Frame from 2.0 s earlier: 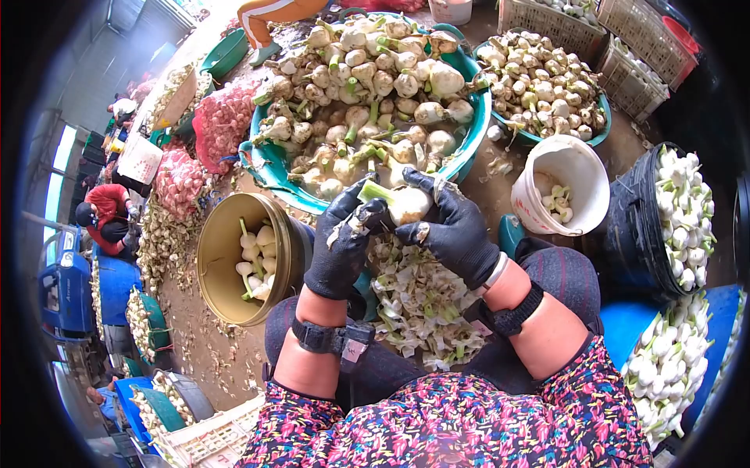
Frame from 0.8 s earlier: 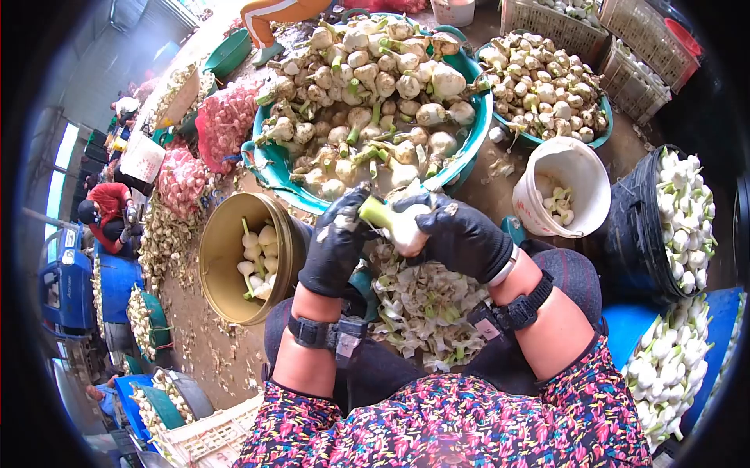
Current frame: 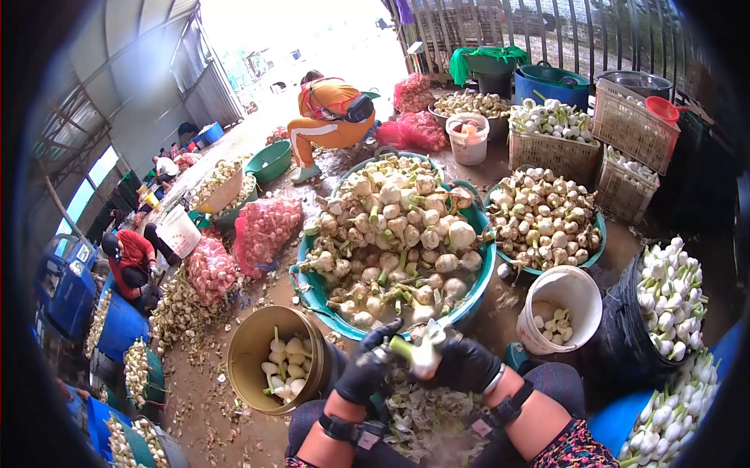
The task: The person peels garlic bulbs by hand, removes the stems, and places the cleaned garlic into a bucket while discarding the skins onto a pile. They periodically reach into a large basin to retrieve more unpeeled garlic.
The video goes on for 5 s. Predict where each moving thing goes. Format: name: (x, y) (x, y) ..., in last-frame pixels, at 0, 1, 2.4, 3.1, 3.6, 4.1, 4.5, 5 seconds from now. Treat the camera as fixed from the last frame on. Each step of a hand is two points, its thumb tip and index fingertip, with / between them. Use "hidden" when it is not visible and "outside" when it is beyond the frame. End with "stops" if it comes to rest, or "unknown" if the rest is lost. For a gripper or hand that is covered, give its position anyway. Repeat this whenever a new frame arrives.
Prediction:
garlic bulb with green stem: (422, 357) (369, 324) hidden hidden hidden hidden hidden hidden
garlic bulb with green stem: hidden hidden (419, 341) (421, 340) (423, 343) (435, 343) (431, 350) (420, 368)
left hand: (406, 358)/(410, 337) (346, 332)/(347, 320) (403, 346)/(407, 333) (402, 355)/(407, 341) (399, 350)/(404, 342) (387, 347)/(396, 340) (404, 355)/(407, 343) (399, 363)/(402, 358)
right hand: (439, 348)/(411, 348) (441, 398)/(437, 394) (415, 361)/(420, 324) (419, 351)/(424, 323) (435, 328)/(420, 328) (454, 334)/(428, 324) (438, 346)/(424, 329) (431, 379)/(407, 344)

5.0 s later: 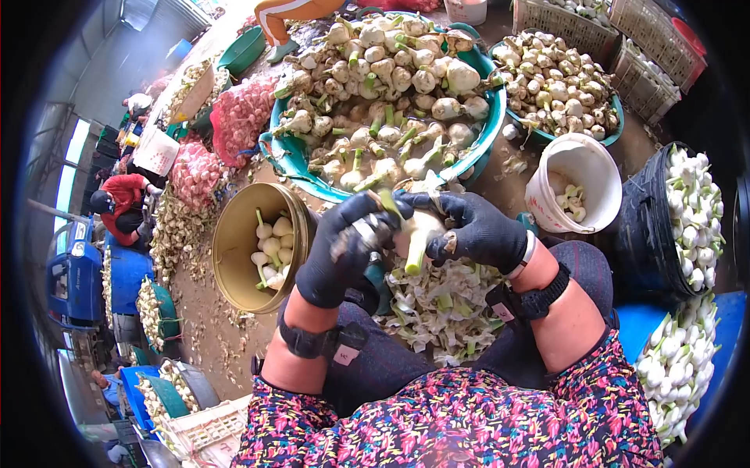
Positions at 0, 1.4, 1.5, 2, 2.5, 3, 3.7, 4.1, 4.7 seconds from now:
garlic bulb with green stem: (418, 234) (357, 202) (373, 208) (281, 206) hidden hidden hidden hidden hidden
garlic bulb with green stem: hidden hidden hidden hidden (390, 172) (414, 198) (417, 199) (427, 194) (424, 244)
small knife: hidden (438, 220) (436, 195) (448, 191) (459, 187) hidden hidden hidden hidden
left hand: (388, 228)/(392, 221) (328, 222)/(329, 197) (339, 229)/(341, 207) (265, 220)/(262, 205) (377, 186)/(376, 161) (376, 210)/(383, 199) (388, 198)/(390, 190) (391, 201)/(394, 191) (402, 222)/(405, 208)
right hand: (434, 250)/(399, 202) (428, 229)/(426, 225) (412, 220)/(413, 213) (442, 254)/(437, 253) (447, 210)/(443, 196) (415, 219)/(413, 164) (410, 209)/(417, 173) (412, 207)/(423, 169) (435, 211)/(404, 223)

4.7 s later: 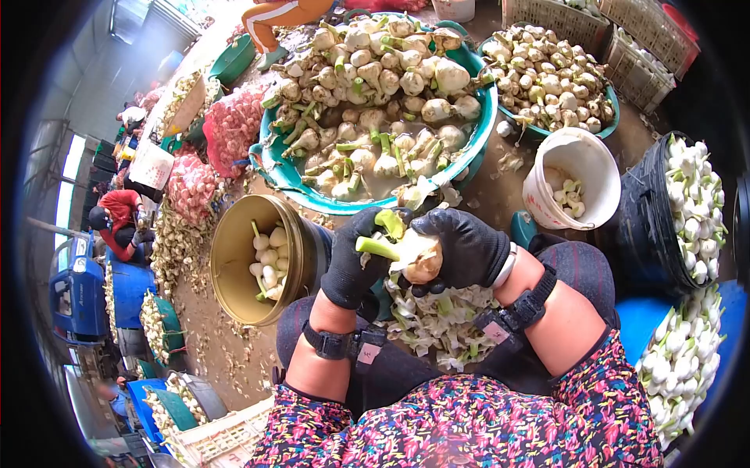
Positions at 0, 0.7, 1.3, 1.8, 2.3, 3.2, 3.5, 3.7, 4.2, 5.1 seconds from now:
garlic bulb with green stem: (416, 255) (389, 226) (402, 225) (344, 197) (349, 212) hidden hidden hidden hidden hidden
garlic bulb with green stem: hidden hidden hidden hidden hidden hidden (421, 178) (406, 200) (407, 207) (405, 208)
left hand: (393, 232)/(395, 218) (361, 217)/(367, 208) (383, 221)/(381, 209) (315, 216)/(321, 198) (326, 223)/(320, 200) (416, 170)/(416, 161) (403, 185)/(411, 178) (388, 211)/(395, 199) (377, 208)/(385, 201) (382, 227)/(389, 202)
right hand: (425, 222)/(394, 235) (412, 235)/(408, 232) (407, 231)/(405, 206) (458, 184)/(462, 185) (420, 215)/(415, 207) (479, 167)/(474, 155) (417, 207)/(428, 152) (404, 216)/(406, 180) (409, 206)/(405, 187) (403, 203)/(400, 190)

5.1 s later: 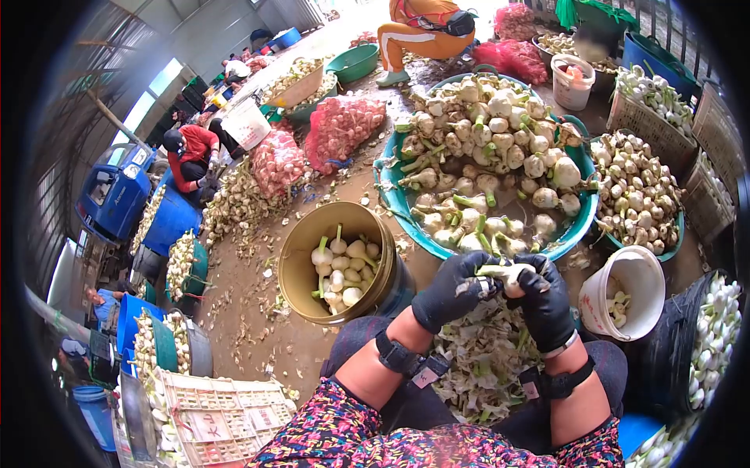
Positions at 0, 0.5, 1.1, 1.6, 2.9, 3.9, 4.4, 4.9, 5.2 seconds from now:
garlic bulb with green stem: (517, 278) (519, 275) (510, 306) (503, 294) (504, 286) (496, 281) (486, 251) hidden hidden
left hand: (494, 287)/(503, 269) (501, 280)/(508, 265) (495, 292)/(502, 265) (492, 279)/(501, 277) (489, 280)/(497, 268) (503, 273)/(510, 261) (472, 255)/(478, 246) (371, 237)/(378, 218) (506, 243)/(521, 234)
right hand: (520, 275)/(517, 262) (527, 266)/(520, 258) (520, 286)/(504, 290) (520, 289)/(517, 278) (515, 297)/(516, 277) (511, 295)/(515, 283) (503, 334)/(499, 321) (521, 297)/(517, 282) (498, 332)/(490, 325)

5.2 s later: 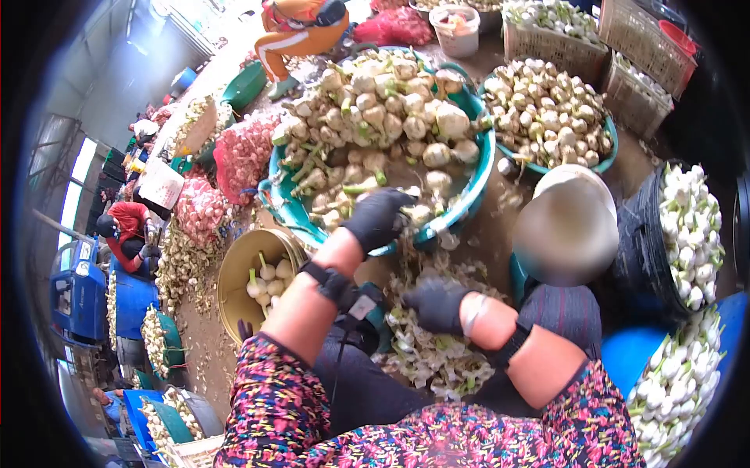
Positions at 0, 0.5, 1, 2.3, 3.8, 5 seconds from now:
garlic bulb with green stem: hidden (410, 230) (400, 241) (392, 258) hidden hidden
garlic bulb with green stem: hidden hidden hidden hidden (425, 238) (412, 249)
left hand: (397, 218)/(412, 202) (393, 238)/(400, 225) (381, 259)/(385, 242) (372, 254)/(379, 243) (389, 249)/(404, 237) (389, 267)/(395, 250)
right hand: (420, 310)/(412, 304) (409, 251)/(408, 211) (400, 254)/(400, 223) (414, 247)/(408, 245) (418, 258)/(417, 212) (428, 224)/(404, 233)

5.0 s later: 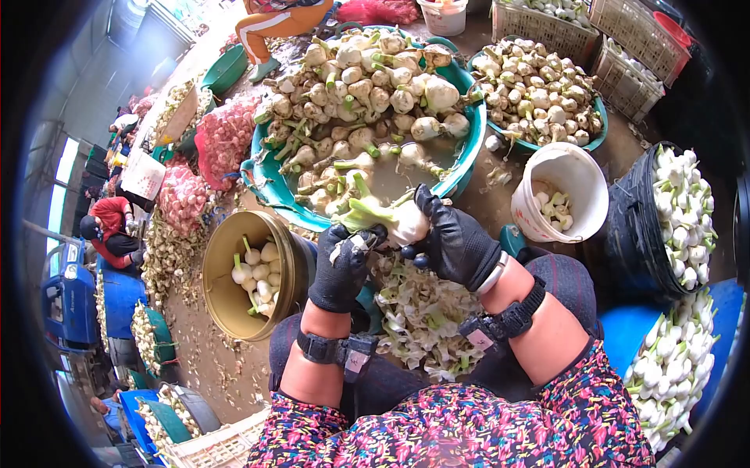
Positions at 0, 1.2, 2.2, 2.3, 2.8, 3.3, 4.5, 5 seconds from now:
garlic bulb with green stem: (405, 222) (406, 240) hidden hidden hidden hidden hidden hidden
garlic bulb with green stem: hidden (378, 195) (378, 195) (383, 187) (410, 207) (390, 226) (404, 245) (354, 237)
small knife: hidden hidden hidden hidden (423, 188) (427, 208) hidden hidden
left hand: (381, 242)/(386, 224) (375, 241)/(385, 228) (332, 208)/(332, 190) (365, 201)/(379, 182) (371, 224)/(380, 213) (369, 226)/(374, 216) (369, 243)/(384, 233) (336, 224)/(345, 213)
right hand: (422, 195)/(396, 206) (406, 231)/(401, 212) (450, 179)/(450, 175) (451, 181)/(452, 178) (403, 232)/(395, 181) (396, 228)/(391, 200) (415, 213)/(389, 229) (402, 283)/(402, 275)

